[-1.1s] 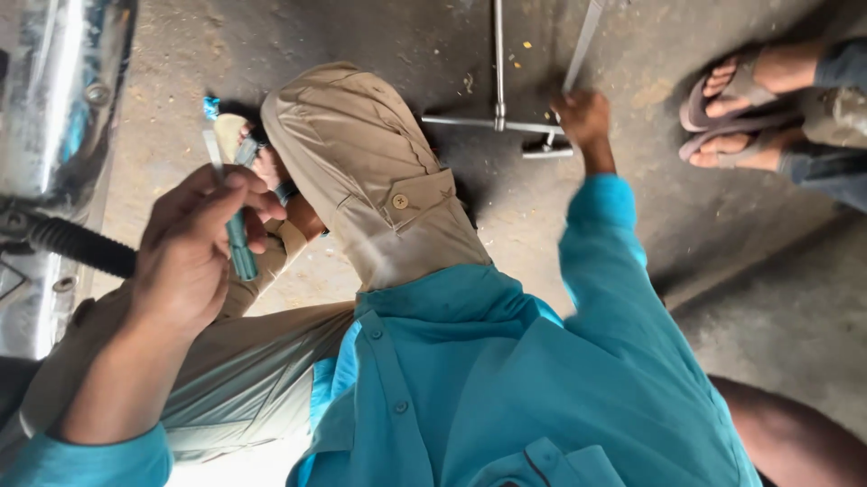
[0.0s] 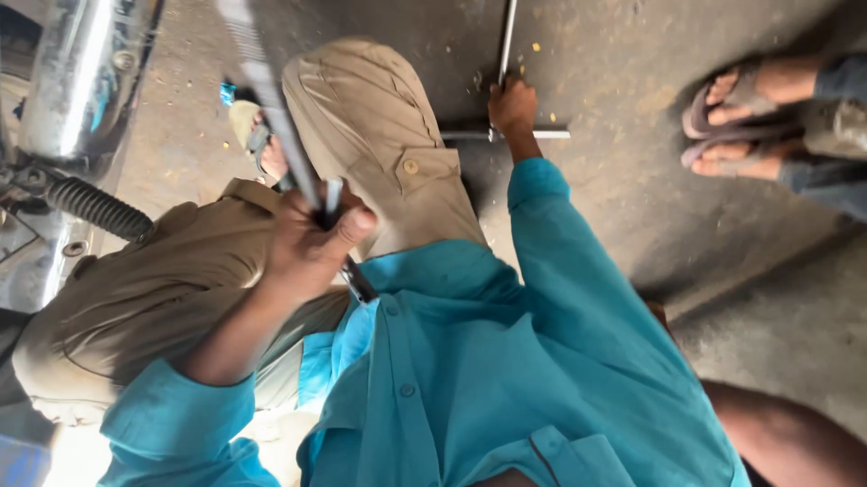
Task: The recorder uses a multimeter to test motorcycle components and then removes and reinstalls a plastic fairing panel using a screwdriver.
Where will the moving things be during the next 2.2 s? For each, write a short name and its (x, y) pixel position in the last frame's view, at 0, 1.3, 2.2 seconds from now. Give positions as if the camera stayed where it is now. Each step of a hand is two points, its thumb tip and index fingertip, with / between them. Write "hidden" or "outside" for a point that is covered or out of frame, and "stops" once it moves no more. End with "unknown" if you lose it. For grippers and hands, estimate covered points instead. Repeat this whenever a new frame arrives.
green-handled screwdriver: (332, 203) (266, 336) (320, 404)
steel T-handle socket wrench: (294, 152) (177, 290) (337, 381)
chrome T-handle socket wrench: (504, 74) (487, 114) (230, 386)
left hand: (359, 210)/(344, 237) (225, 259)/(249, 262) (300, 377)/(326, 337)
right hand: (491, 87)/(503, 90) (461, 125)/(468, 112) (334, 345)/(332, 333)

